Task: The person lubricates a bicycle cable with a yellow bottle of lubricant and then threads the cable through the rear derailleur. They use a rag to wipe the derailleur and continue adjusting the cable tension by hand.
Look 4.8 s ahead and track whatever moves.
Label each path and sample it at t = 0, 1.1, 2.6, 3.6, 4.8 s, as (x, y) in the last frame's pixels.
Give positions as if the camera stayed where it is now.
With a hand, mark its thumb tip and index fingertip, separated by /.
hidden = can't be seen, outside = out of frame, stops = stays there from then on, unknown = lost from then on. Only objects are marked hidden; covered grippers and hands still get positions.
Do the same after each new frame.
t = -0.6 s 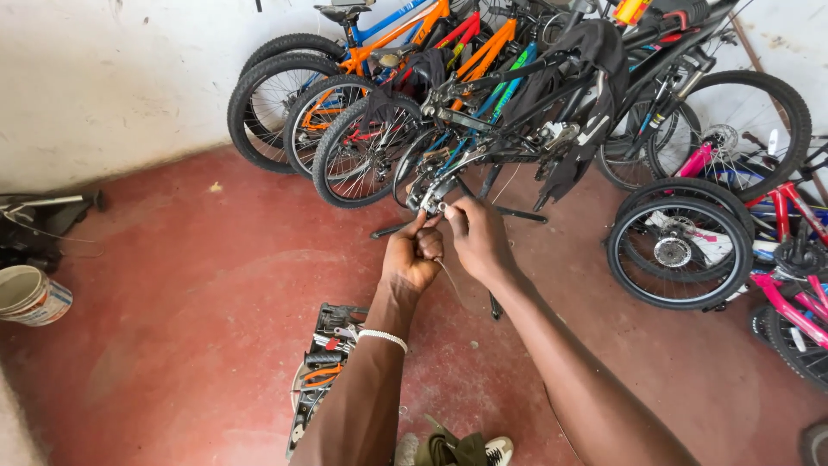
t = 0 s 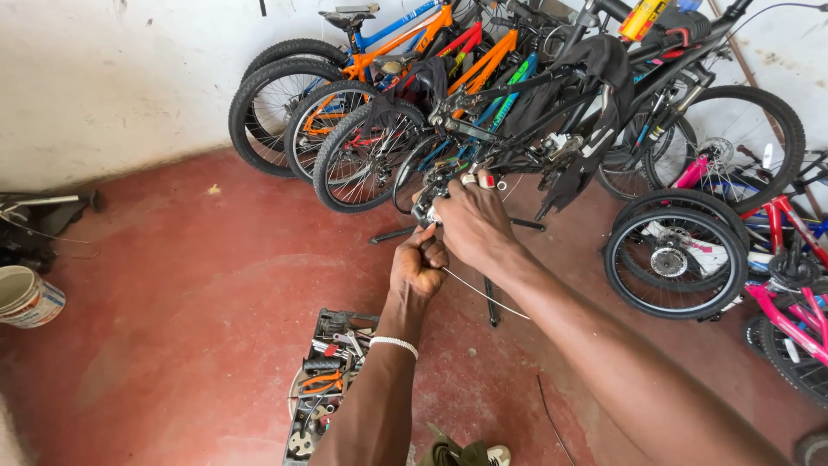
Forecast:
thin silver gear cable: (453, 276) (437, 243) (440, 267) (438, 256) (441, 228)
small red-handled wrench: (479, 180) (502, 254) (495, 203) (473, 215) (521, 210)
left hand: (435, 230)/(426, 231) (433, 215)/(402, 195) (459, 183)/(440, 189) (456, 172)/(446, 188) (442, 235)/(430, 254)
right hand: (447, 222)/(445, 221) (440, 224)/(446, 235) (433, 218)/(444, 222) (455, 208)/(460, 222) (534, 163)/(527, 181)

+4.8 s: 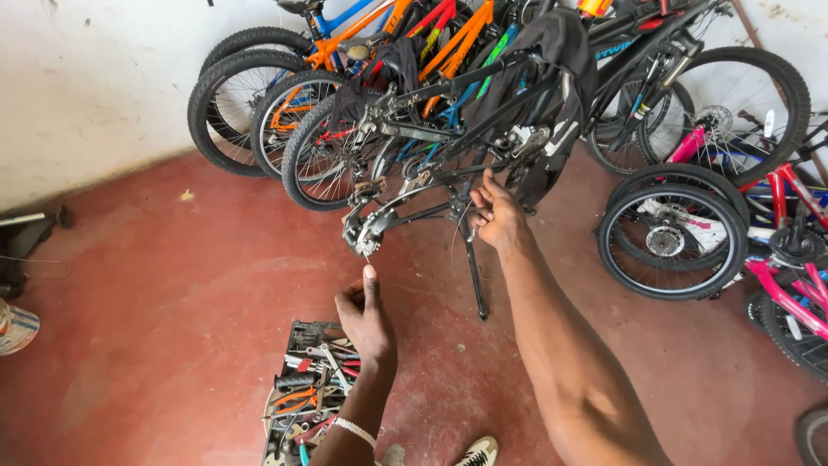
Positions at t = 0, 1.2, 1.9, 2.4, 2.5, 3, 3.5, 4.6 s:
thin silver gear cable: (367, 263) (362, 299) (361, 286) (352, 276) (355, 275) (365, 286) stops
black and silver rear derailleur: (364, 225) (347, 233) (362, 239) stops
left hand: (372, 269)/(367, 285) (357, 162)/(380, 193) (387, 225)/(380, 230) stops
right hand: (486, 169)/(482, 189) (366, 251)/(372, 258) (366, 262)/(368, 276) (350, 274)/(346, 298) (359, 267)/(365, 289) (369, 262)/(380, 262) (370, 259)/(367, 280) (360, 253)/(377, 257)

